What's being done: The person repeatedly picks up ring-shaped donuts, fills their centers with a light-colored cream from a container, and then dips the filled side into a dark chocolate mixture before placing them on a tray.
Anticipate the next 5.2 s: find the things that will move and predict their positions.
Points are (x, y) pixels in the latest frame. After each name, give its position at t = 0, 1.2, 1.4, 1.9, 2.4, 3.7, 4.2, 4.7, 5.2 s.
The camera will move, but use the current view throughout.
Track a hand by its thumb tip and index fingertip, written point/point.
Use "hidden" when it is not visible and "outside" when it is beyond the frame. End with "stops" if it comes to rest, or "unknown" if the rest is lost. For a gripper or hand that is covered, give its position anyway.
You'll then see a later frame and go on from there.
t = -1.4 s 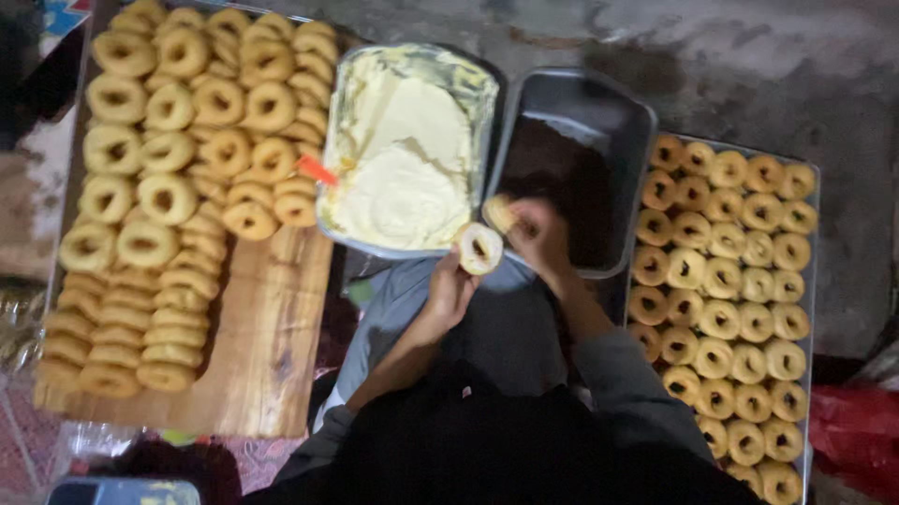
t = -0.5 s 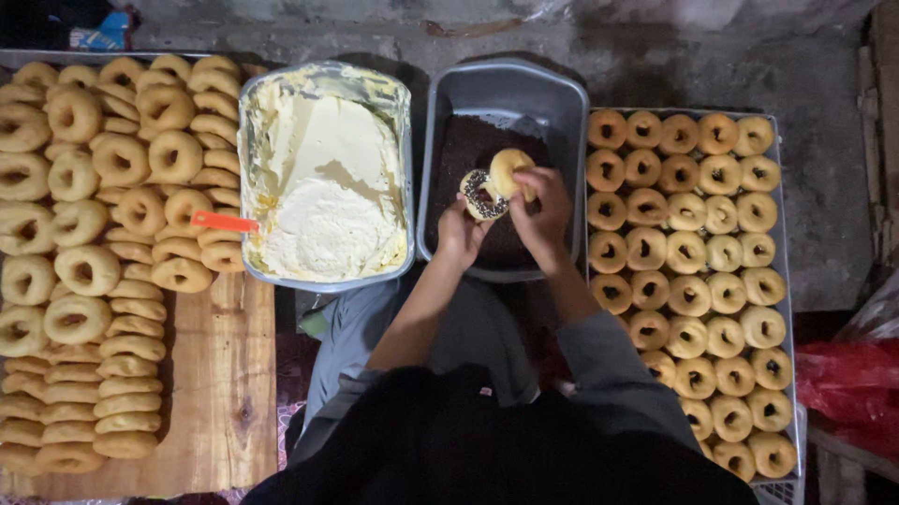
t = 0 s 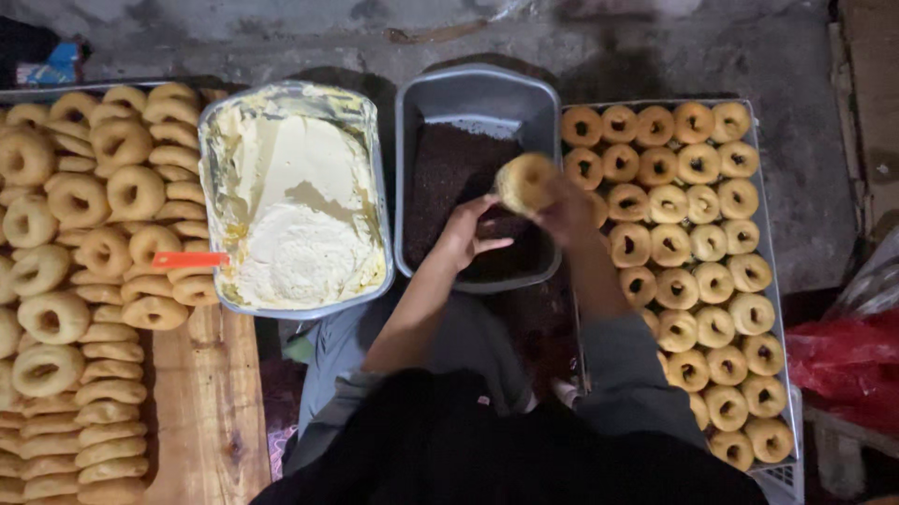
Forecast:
golden ring donut: (530, 182) (605, 151) stops
golden ring donut: (155, 313) (155, 313) (143, 325) (279, 378) (269, 345) (447, 215) (476, 215) hidden hidden
golden ring donut: (198, 290) (198, 290) (181, 302) (258, 364) (234, 341) (497, 210) (477, 196) (668, 139) (649, 160)
left hand: (484, 198)/(493, 195) (201, 295)/(150, 290) (191, 303)/(158, 307) (243, 367)/(241, 362) (228, 349)/(254, 320) (440, 210)/(435, 196) (456, 209)/(474, 199) (349, 320)/(360, 302) (170, 304)/(112, 314)
right hand: (556, 174)/(541, 163) (450, 248)/(448, 235) (425, 276)/(424, 265) (274, 371)/(273, 353) (264, 333)/(244, 327) (505, 212)/(507, 201) (495, 200)/(500, 184) (694, 142)/(685, 138) (630, 174)/(656, 168)

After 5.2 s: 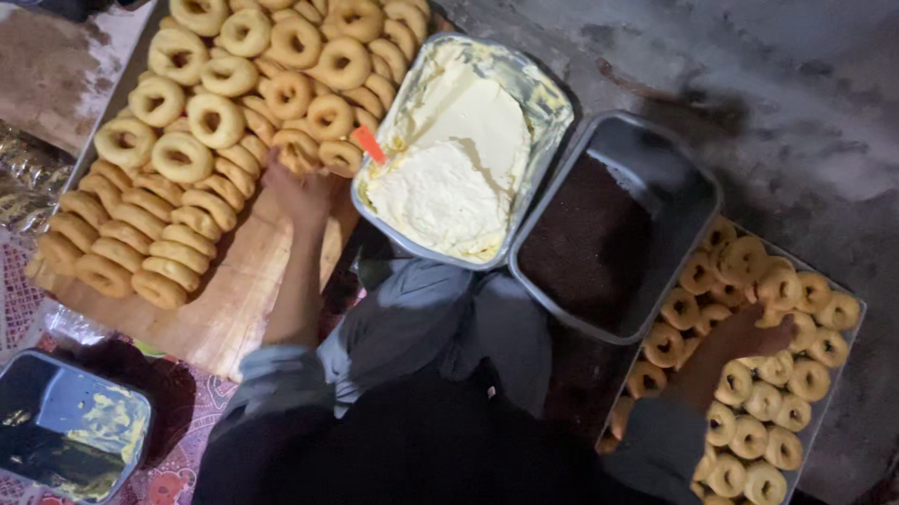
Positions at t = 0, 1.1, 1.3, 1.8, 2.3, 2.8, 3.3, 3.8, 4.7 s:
golden ring donut: (294, 150) (370, 285) (363, 279) (374, 260) (412, 255) (580, 242) (577, 252) hidden hidden
golden ring donut: (339, 157) (381, 290) (412, 220) (387, 239) (437, 239) (609, 266) (611, 245) (817, 333) (793, 315)
left hand: (316, 168)/(274, 147) (346, 263)/(354, 252) (340, 261)/(347, 249) (341, 246)/(376, 238) (389, 249)/(412, 237) (573, 250)/(570, 236) (567, 241)/(584, 238) (560, 265)/(569, 244) (321, 151)/(306, 119)
right hand: (769, 298)/(793, 307) (368, 322)/(373, 297) (402, 253)/(398, 230) (392, 266)/(383, 246) (433, 272)/(428, 255) (613, 276)/(621, 263) (629, 264)/(651, 248) (813, 344)/(809, 327) (784, 329)/(784, 323)

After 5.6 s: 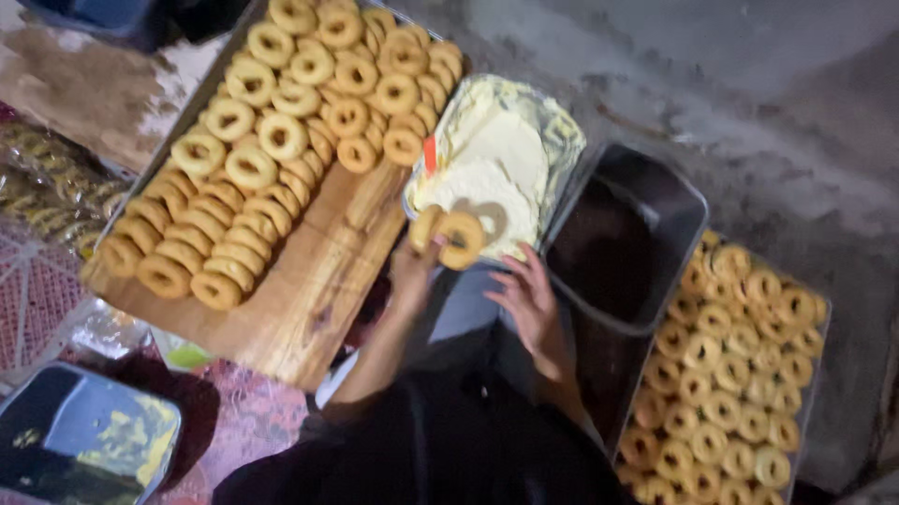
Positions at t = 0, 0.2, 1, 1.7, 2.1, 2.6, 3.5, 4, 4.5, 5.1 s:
golden ring donut: (426, 229) (467, 264) (507, 332) (421, 259) (422, 242) (444, 252) (602, 216) (602, 249) hidden hidden
golden ring donut: (458, 240) (516, 284) (539, 342) (469, 214) (438, 216) (458, 221) (630, 266) (629, 232) (872, 340) (844, 330)
left hand: (440, 235)/(438, 222) (478, 275)/(480, 262) (517, 334)/(532, 309) (393, 246)/(421, 243) (396, 232)/(423, 225) (425, 234)/(446, 222) (602, 210)/(601, 199) (599, 235)/(616, 231) (559, 254)/(569, 232) (333, 230)/(313, 216)
right hand: (514, 285)/(526, 252) (511, 283)/(525, 253) (554, 336)/(544, 304) (468, 233)/(467, 213) (450, 228)/(442, 219) (469, 244)/(465, 230) (641, 275)/(643, 266) (652, 247)/(664, 239) (848, 341)/(849, 336) (802, 284)/(799, 283)

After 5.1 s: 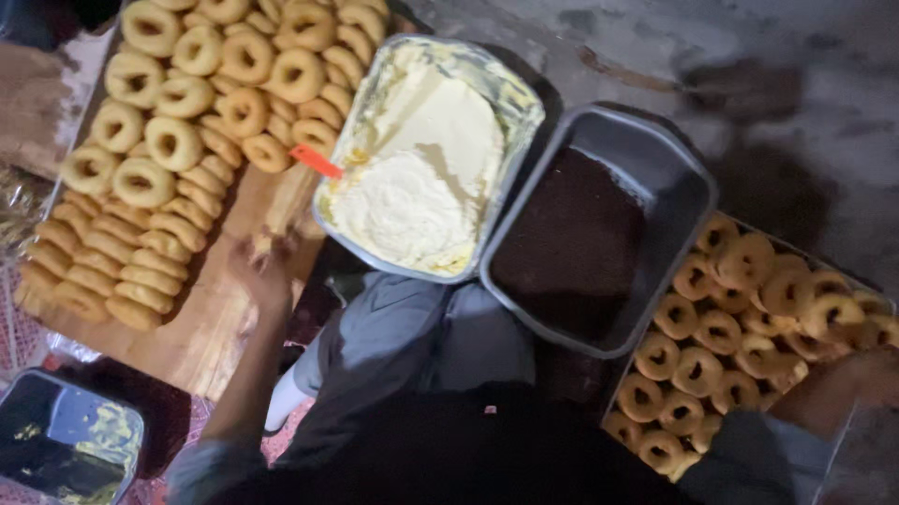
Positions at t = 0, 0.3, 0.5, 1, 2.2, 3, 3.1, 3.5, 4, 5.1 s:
golden ring donut: (265, 151) (265, 151) (265, 151) (307, 270) (352, 258) (405, 258) (435, 267) (576, 218) (563, 254) hidden
golden ring donut: (315, 137) (317, 181) (318, 210) (322, 282) (333, 255) (442, 256) (452, 261) (602, 266) (587, 250) (710, 292)
left hand: (269, 244)/(244, 233) (306, 130)/(301, 99) (326, 125)/(333, 103) (321, 262)/(289, 261) (317, 243)/(352, 233) (379, 258)/(404, 242) (410, 260)/(436, 246) (564, 227)/(561, 216) (555, 243)/(573, 240) (267, 181)/(224, 163)
right hand: (835, 275)/(832, 271) (701, 263)/(709, 257) (591, 266)/(604, 251) (352, 332)/(336, 313) (362, 265)/(348, 246) (436, 286)/(431, 267) (468, 290)/(465, 273) (609, 278)/(614, 261) (591, 281)/(614, 258) (726, 287)/(726, 297)

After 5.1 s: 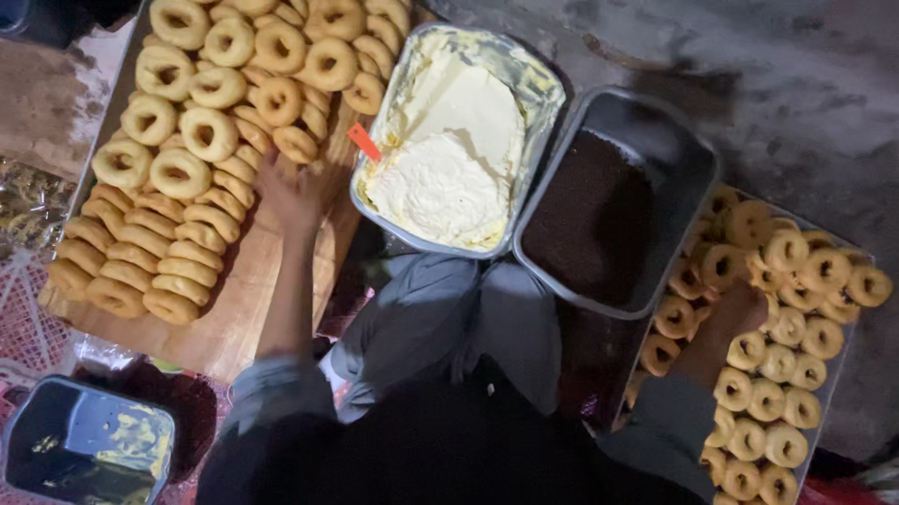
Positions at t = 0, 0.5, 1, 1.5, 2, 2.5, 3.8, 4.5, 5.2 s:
golden ring donut: (295, 143) (323, 220) (370, 265) (388, 256) (417, 252) (575, 235) hidden hidden hidden
golden ring donut: (278, 101) (309, 216) (394, 280) (387, 242) (455, 237) (618, 250) (789, 301) (762, 290) (762, 290)
golden ring donut: hidden (295, 146) (295, 146) (295, 146) (295, 146) (295, 146) (295, 146) (284, 130) (285, 93)
golden ring donut: hidden (314, 107) (314, 107) (314, 107) (314, 107) (314, 107) (314, 107) (314, 107) (306, 87)
left hand: (312, 171)/(273, 152) (300, 224)/(301, 215) (362, 268)/(382, 256) (360, 240)/(390, 227) (394, 242)/(420, 232) (571, 234)/(572, 223) (420, 276)/(428, 264) (280, 132)/(276, 135) (308, 99)/(274, 90)
right hand: (747, 270)/(746, 279) (572, 265)/(576, 252) (405, 299)/(409, 275) (411, 245)/(402, 226) (443, 271)/(437, 250) (609, 260)/(618, 244) (816, 303)/(806, 306) (596, 263)/(612, 240) (537, 286)/(553, 266)

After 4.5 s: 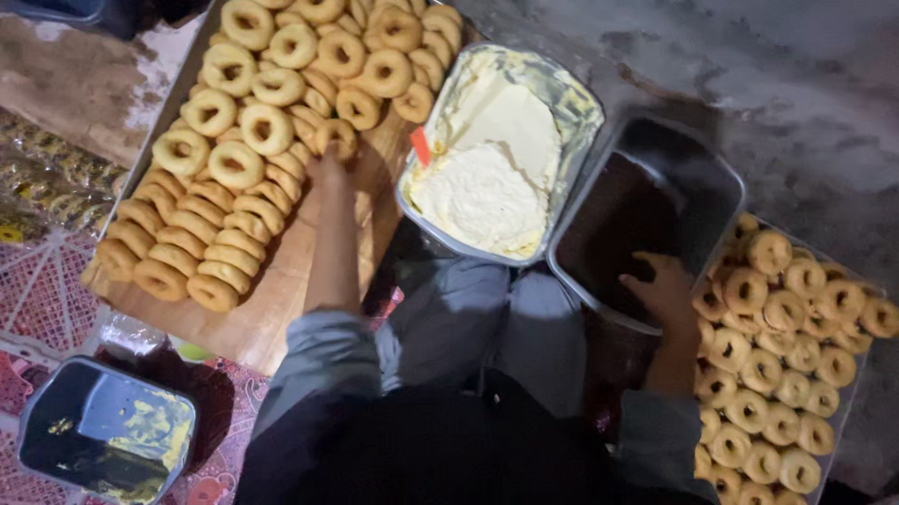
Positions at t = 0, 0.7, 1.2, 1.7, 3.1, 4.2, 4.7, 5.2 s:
golden ring donut: (334, 139) (341, 104) (449, 309) (447, 287) (634, 239) hidden hidden hidden
golden ring donut: (358, 107) (359, 99) (457, 280) (475, 240) (647, 270) (839, 339) hidden hidden
left hand: (333, 140)/(325, 143) (362, 111)/(331, 100) (421, 307)/(456, 292) (416, 272)/(442, 269) (632, 245)/(631, 230) (516, 268)/(522, 257) (362, 311)/(358, 302) (227, 174)/(191, 179)
right hand: (628, 278)/(643, 256) (576, 297)/(591, 278) (482, 272)/(472, 257) (473, 264)/(467, 245) (664, 279)/(661, 272) (855, 349)/(848, 342) (786, 309)/(794, 306) (574, 278)/(587, 263)

